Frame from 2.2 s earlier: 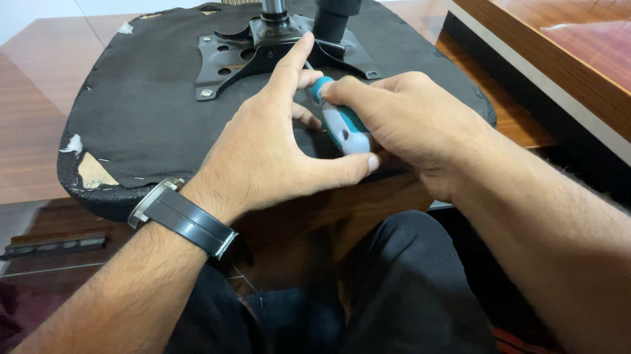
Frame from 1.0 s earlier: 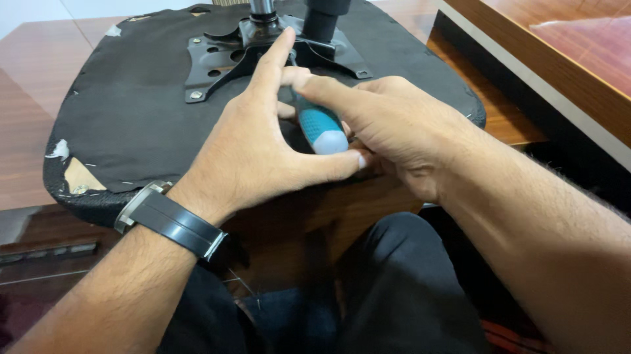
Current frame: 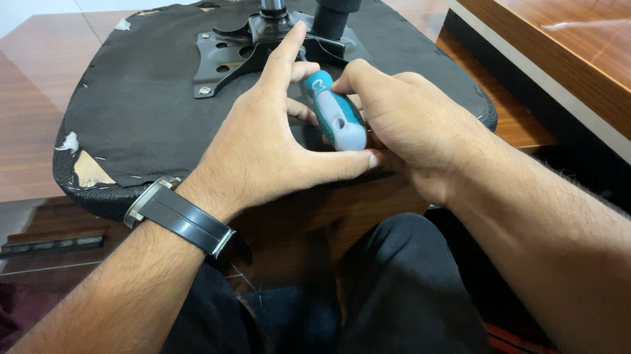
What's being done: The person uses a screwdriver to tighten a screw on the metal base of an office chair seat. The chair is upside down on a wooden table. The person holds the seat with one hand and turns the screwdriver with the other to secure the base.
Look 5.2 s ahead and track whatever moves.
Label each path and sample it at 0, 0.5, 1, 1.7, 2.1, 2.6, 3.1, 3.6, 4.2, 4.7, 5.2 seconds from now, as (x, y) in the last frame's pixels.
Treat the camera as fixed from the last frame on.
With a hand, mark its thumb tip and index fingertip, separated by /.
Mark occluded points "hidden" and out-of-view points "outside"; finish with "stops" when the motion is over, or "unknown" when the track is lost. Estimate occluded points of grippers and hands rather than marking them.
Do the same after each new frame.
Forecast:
left hand: (364, 166)/(299, 22) (372, 167)/(298, 23) (369, 161)/(304, 25) (363, 160)/(298, 25) (361, 164)/(298, 30) (361, 162)/(290, 22) (362, 161)/(293, 23) (360, 159)/(293, 22) (362, 159)/(297, 24) (368, 164)/(301, 28) (356, 150)/(297, 28)
right hand: (338, 82)/(331, 127) (347, 72)/(333, 117) (334, 72)/(319, 110) (320, 85)/(313, 117) (304, 97)/(304, 132) (328, 78)/(320, 115) (329, 75)/(321, 112) (337, 72)/(325, 109) (343, 78)/(330, 111) (326, 93)/(329, 129) (330, 82)/(334, 130)

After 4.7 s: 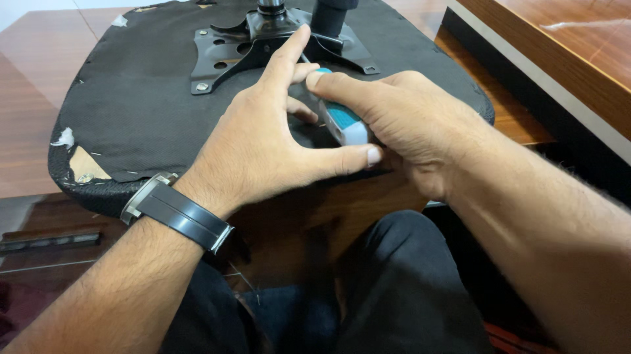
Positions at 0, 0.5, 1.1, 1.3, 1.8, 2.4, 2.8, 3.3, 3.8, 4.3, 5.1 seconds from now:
teal and grey screwdriver: (337, 109) (328, 100) (323, 101) (323, 104) (331, 108) (330, 102) (332, 103) (334, 101) stops
left hand: (368, 162)/(301, 25) (356, 147)/(298, 25) (363, 151)/(301, 29) (365, 153)/(297, 27) (368, 164)/(308, 22) (381, 161)/(315, 17) (361, 160)/(313, 15) (361, 159)/(306, 11) (364, 157)/(304, 19) (358, 157)/(306, 14) (374, 161)/(307, 18)
right hand: (326, 90)/(329, 126) (330, 80)/(334, 127) (329, 70)/(313, 108) (316, 78)/(313, 123) (324, 84)/(330, 115) (338, 69)/(317, 102) (315, 85)/(319, 124) (319, 82)/(335, 113) (333, 87)/(346, 127) (336, 71)/(345, 127) (347, 63)/(336, 126)

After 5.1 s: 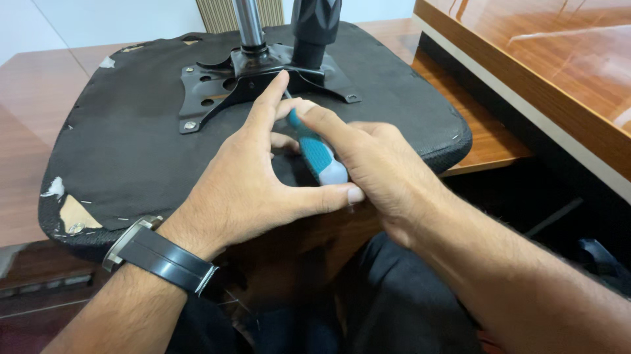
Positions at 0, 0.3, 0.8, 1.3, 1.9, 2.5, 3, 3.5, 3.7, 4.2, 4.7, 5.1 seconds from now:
left hand: (349, 200)/(283, 74) (343, 202)/(285, 77) (342, 200)/(285, 74) (341, 202)/(279, 73) (326, 187)/(272, 69) (329, 190)/(271, 70) (332, 198)/(277, 76) (334, 196)/(268, 75) (333, 193)/(268, 73) (333, 187)/(268, 74) (336, 200)/(274, 78) (341, 202)/(279, 81)
right hand: (319, 116)/(315, 166) (322, 115)/(316, 162) (323, 123)/(309, 158) (325, 125)/(318, 160) (307, 114)/(301, 165) (288, 133)/(300, 174) (306, 126)/(315, 162) (310, 124)/(322, 156) (315, 118)/(308, 153) (304, 110)/(292, 142) (314, 125)/(303, 156) (303, 111)/(301, 151)

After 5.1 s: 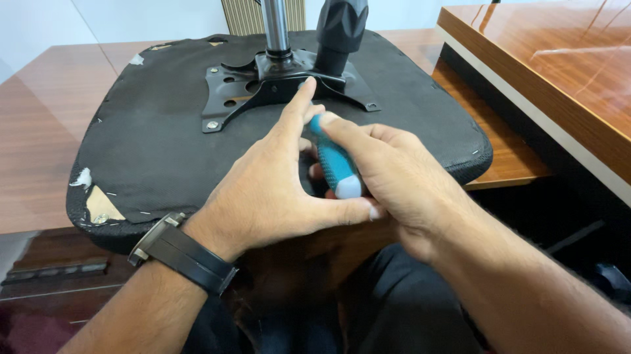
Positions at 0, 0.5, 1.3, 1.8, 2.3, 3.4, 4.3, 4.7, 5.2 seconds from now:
teal and grey screwdriver: (334, 156) (339, 157) (340, 147) (335, 148) (333, 151) (340, 153) (342, 148) (333, 143) (337, 145)
left hand: (365, 212)/(307, 86) (366, 211)/(306, 78) (361, 203)/(305, 72) (354, 204)/(305, 67) (356, 203)/(306, 69) (365, 209)/(304, 73) (367, 206)/(296, 69) stops
right hand: (331, 119)/(325, 157) (335, 127)/(342, 165) (347, 110)/(337, 168) (352, 126)/(332, 166) (344, 123)/(328, 162) (349, 117)/(346, 166) (347, 119)/(340, 162) (351, 119)/(327, 139) (340, 105)/(324, 157)

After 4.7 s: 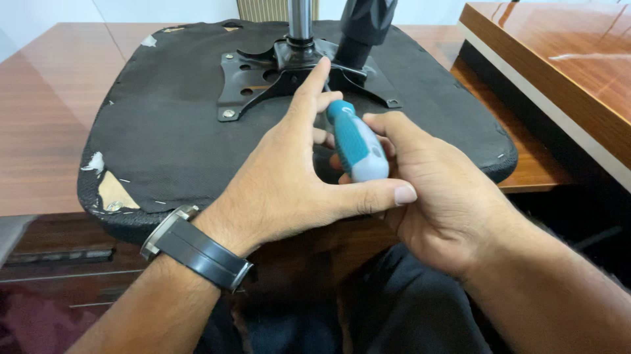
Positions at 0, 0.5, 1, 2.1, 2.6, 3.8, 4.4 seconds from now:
left hand: (391, 203)/(319, 61) (390, 203)/(317, 61) (394, 208)/(318, 61) (389, 197)/(306, 55) (392, 200)/(312, 57) (389, 199)/(312, 58) (387, 205)/(315, 62)
right hand: (374, 115)/(346, 135) (365, 100)/(342, 154) (367, 124)/(348, 159) (374, 98)/(358, 158) (372, 105)/(360, 167) (370, 115)/(346, 150) (361, 124)/(341, 155)

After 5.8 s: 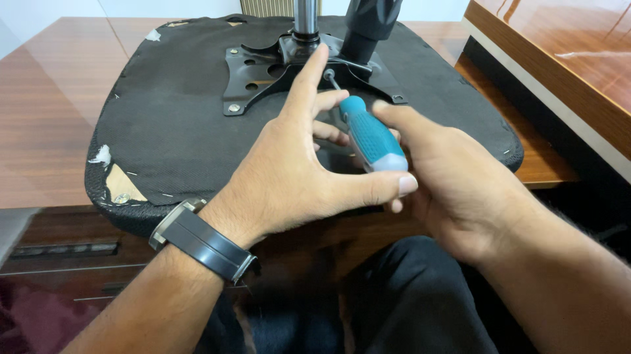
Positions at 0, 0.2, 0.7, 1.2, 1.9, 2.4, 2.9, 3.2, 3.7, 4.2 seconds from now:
teal and grey screwdriver: (371, 134) (372, 138) (357, 124) (361, 142) (366, 149) (367, 147) (373, 144) (371, 151) (368, 153) (362, 151)
left hand: (395, 195)/(316, 50) (395, 195)/(321, 50) (386, 163)/(302, 51) (394, 190)/(323, 60) (402, 207)/(331, 60) (401, 210)/(331, 59) (400, 206)/(327, 58) (397, 206)/(328, 60) (400, 204)/(327, 56) (397, 198)/(313, 50)
right hand: (371, 95)/(353, 140) (382, 111)/(360, 143) (364, 97)/(340, 128) (359, 113)/(343, 148) (358, 117)/(342, 138) (359, 116)/(346, 142) (368, 111)/(352, 141) (358, 111)/(339, 141) (349, 112)/(345, 143) (344, 111)/(342, 145)

